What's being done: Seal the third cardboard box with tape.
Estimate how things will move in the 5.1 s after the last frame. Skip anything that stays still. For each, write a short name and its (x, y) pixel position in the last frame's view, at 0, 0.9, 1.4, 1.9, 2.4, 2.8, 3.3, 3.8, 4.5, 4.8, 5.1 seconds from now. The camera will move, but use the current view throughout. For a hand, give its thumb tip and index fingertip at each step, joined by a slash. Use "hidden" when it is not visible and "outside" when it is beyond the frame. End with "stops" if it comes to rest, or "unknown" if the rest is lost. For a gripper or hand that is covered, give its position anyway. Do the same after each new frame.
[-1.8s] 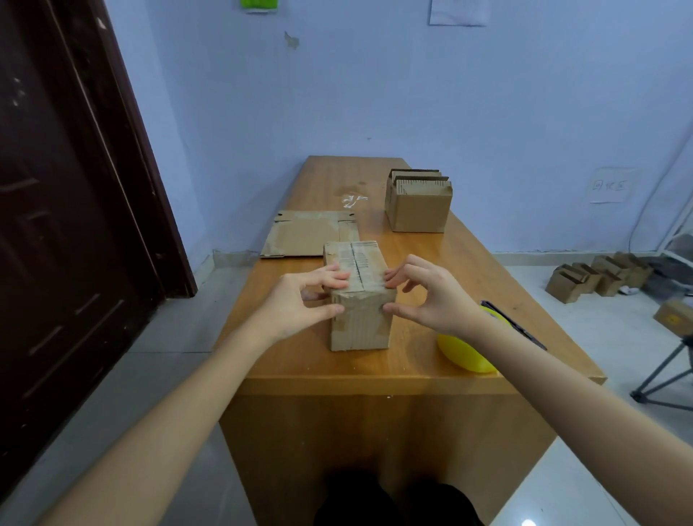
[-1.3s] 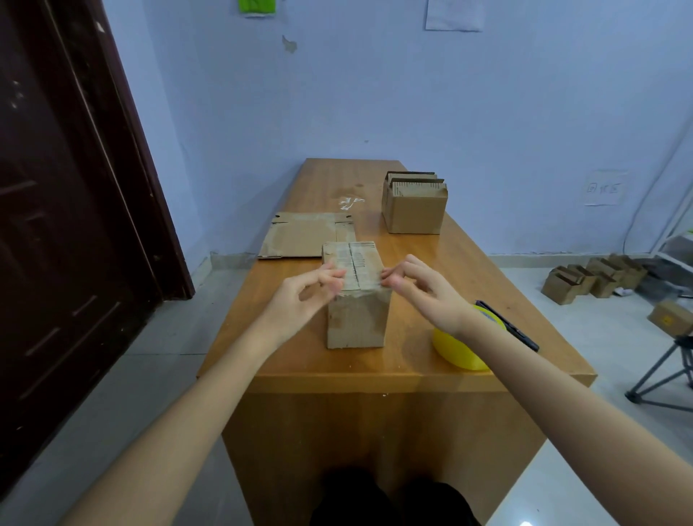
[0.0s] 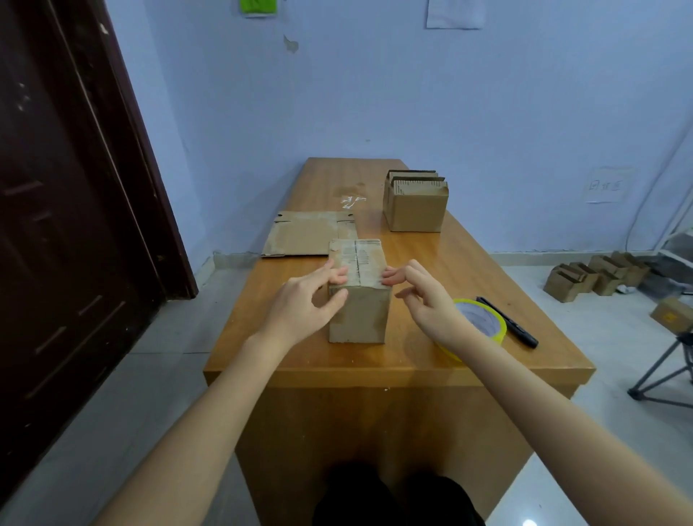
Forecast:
yellow roll of packing tape: (472, 329) (472, 329) (472, 329) (472, 329) (467, 328) (499, 320) (532, 331) (492, 310) (474, 297) (458, 308) (468, 298)
left hand: (350, 291)/(349, 279) (340, 280)/(321, 284) (320, 244)/(328, 248) (333, 225)/(327, 221) (370, 305)/(361, 257) (423, 297)/(428, 251) (461, 290)/(461, 294) (417, 264)/(420, 272) (387, 263)/(380, 279) (376, 270)/(365, 282) (342, 249)/(332, 258)
right hand: (402, 291)/(384, 288) (354, 259)/(366, 246) (354, 275)/(397, 297) (415, 246)/(433, 285) (457, 351)/(468, 290) (492, 343)/(492, 280) (528, 336)/(500, 279) (483, 308)/(490, 303) (477, 286)/(494, 301) (442, 303)/(471, 310) (440, 286)/(478, 302)

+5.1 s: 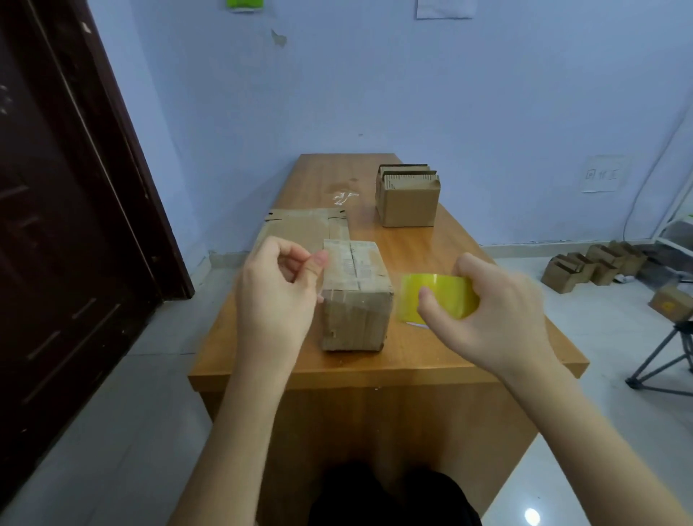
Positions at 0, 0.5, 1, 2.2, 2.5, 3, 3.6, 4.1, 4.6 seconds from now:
yellow roll of packing tape: (442, 299) (432, 301) (436, 323) (456, 290) (448, 295) (441, 296) (435, 300) stops
left hand: (321, 248)/(310, 259) (316, 255)/(308, 266) (301, 235)/(289, 246) (302, 262)/(294, 272) (302, 272)/(294, 279) (310, 292)/(306, 300) (295, 300)/(294, 290) (327, 311)/(297, 269) (359, 315)/(348, 278)
right hand: (420, 285)/(461, 301) (420, 279)/(452, 298) (400, 290)/(463, 320) (403, 267)/(432, 257) (386, 277)/(444, 280) (376, 285)/(435, 283) (370, 284)/(428, 288) (368, 284)/(423, 286) (369, 283)/(424, 284)

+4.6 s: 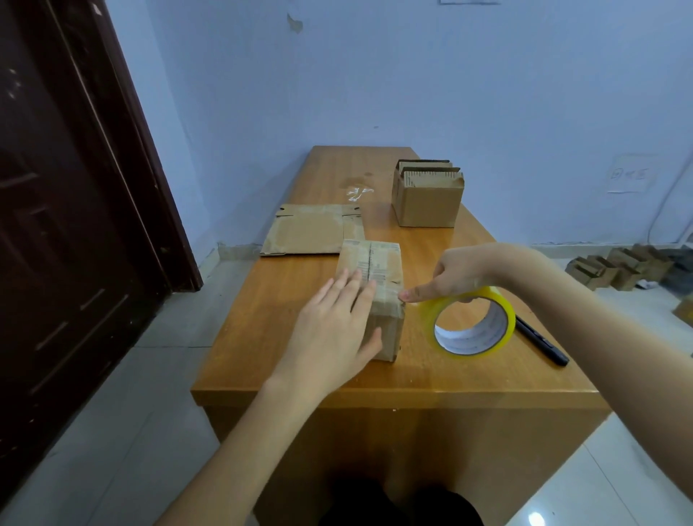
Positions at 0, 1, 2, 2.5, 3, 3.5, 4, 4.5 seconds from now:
small brown cardboard box: (371, 297) (360, 292) stops
yellow roll of packing tape: (469, 319) (461, 325) (482, 338) (478, 332) stops
left hand: (380, 331)/(368, 288) (379, 327)/(384, 277) (370, 305)/(375, 281) (377, 304)/(371, 287) (385, 292)/(388, 261) (386, 295)/(387, 261) (387, 304)/(397, 282) (398, 293)/(400, 275)
right hand: (392, 296)/(454, 298) (397, 280)/(449, 290) (449, 330)/(440, 301) (441, 317)/(440, 295) (394, 345)/(402, 317) (381, 343)/(386, 279) (377, 324)/(385, 280) (391, 356)/(394, 324)

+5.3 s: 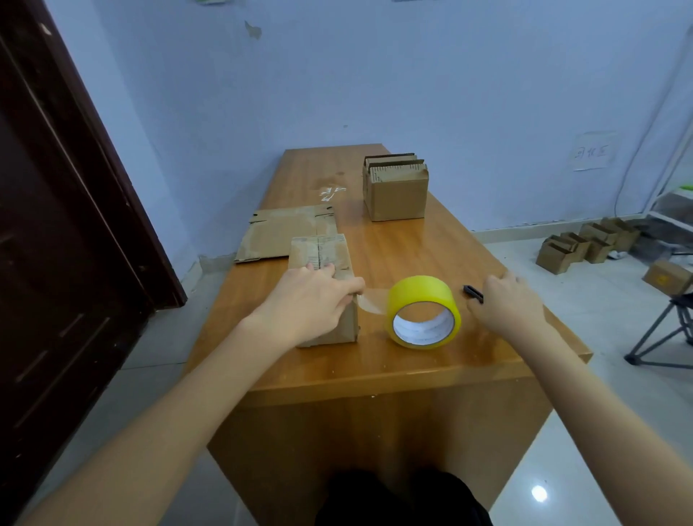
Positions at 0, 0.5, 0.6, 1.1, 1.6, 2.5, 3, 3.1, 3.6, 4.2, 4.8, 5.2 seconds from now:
yellow roll of packing tape: (423, 311) (423, 311) (423, 311) (423, 311) (423, 311) (423, 311) (423, 311) (423, 311) (423, 311) (420, 316) (434, 315) (434, 321)
black utility knife: (476, 295) (468, 262) (446, 283) (404, 291) (379, 300) (404, 322) (504, 287) (503, 290) (486, 305) (489, 310) (495, 317) (495, 317)
left hand: (355, 284)/(363, 278) (351, 293)/(352, 259) (349, 292)/(347, 266) (345, 292)/(345, 270) (341, 279)/(348, 266) (345, 285)/(355, 265) (354, 289)/(354, 265) (360, 290)/(355, 266) (358, 292)/(349, 268) (350, 278)/(346, 266) stops
right hand: (475, 293)/(491, 293) (453, 258)/(465, 262) (425, 266)/(422, 273) (406, 294)/(401, 304) (382, 295)/(369, 296) (415, 313)/(384, 304) (494, 295)/(506, 293) (495, 298)/(509, 299) (483, 299)/(505, 302) (371, 300)/(374, 303) (392, 286)/(397, 290) (387, 292)/(396, 295)

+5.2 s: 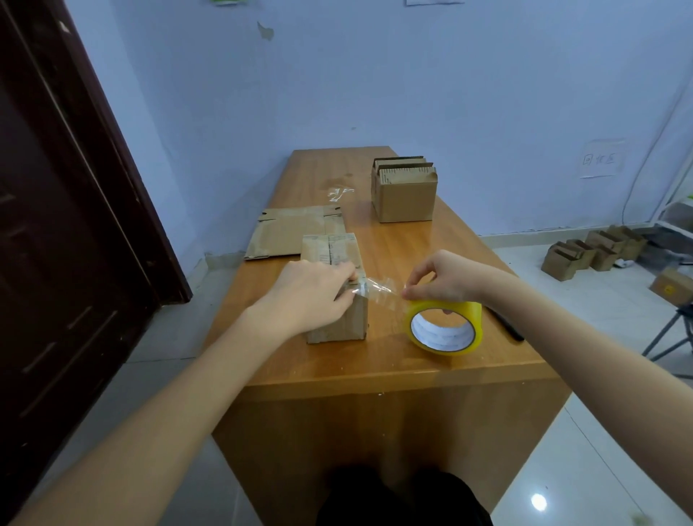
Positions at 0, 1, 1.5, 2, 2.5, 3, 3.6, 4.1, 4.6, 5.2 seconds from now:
yellow roll of packing tape: (444, 320) (472, 319) (466, 322) stops
left hand: (358, 278)/(357, 269) (360, 296)/(367, 262) (355, 300)/(366, 255) (349, 304)/(348, 261) (306, 311)/(319, 283) (315, 303)/(315, 285) (319, 323)/(314, 288) (313, 265)/(321, 283) (324, 308)/(316, 285) (316, 294)/(318, 287)
right hand: (396, 292)/(404, 295) (449, 318)/(427, 284) (352, 327)/(369, 270) (384, 317)/(373, 256) (374, 294)/(356, 284) (353, 295)/(356, 287) (356, 320)/(354, 287) (362, 268)/(361, 283) (361, 304)/(365, 285) (360, 289)/(353, 265)

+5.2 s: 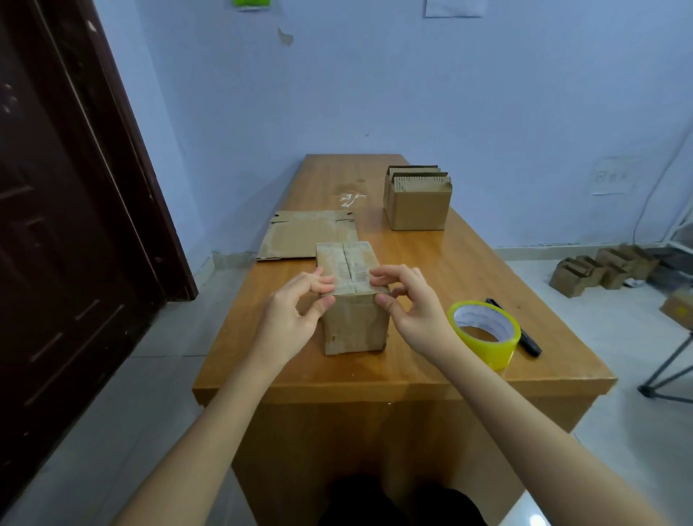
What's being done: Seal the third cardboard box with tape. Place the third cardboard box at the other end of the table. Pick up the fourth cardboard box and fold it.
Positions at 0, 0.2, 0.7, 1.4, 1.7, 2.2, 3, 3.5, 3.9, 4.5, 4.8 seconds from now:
small brown cardboard box: (353, 298) (351, 298) (345, 306) (346, 288) (362, 233) (446, 199) (441, 226) (433, 217) stops
left hand: (331, 298)/(333, 291) (328, 295)/(340, 288) (337, 230)/(332, 233) (317, 222)/(302, 231) (349, 166)/(327, 187) (414, 219)/(395, 201) (434, 234)/(399, 217) (421, 225)/(393, 207) (415, 229)/(380, 211) (318, 231)/(291, 215) (287, 236)/(263, 231)
right hand: (376, 295)/(370, 271) (389, 290)/(369, 270) (395, 255)/(406, 262) (385, 258)/(410, 271) (392, 217)/(403, 222) (465, 222)/(488, 202) (450, 230)/(469, 218) (441, 220)/(458, 211) (436, 225)/(465, 224) (384, 216)/(401, 210) (342, 232)/(360, 225)

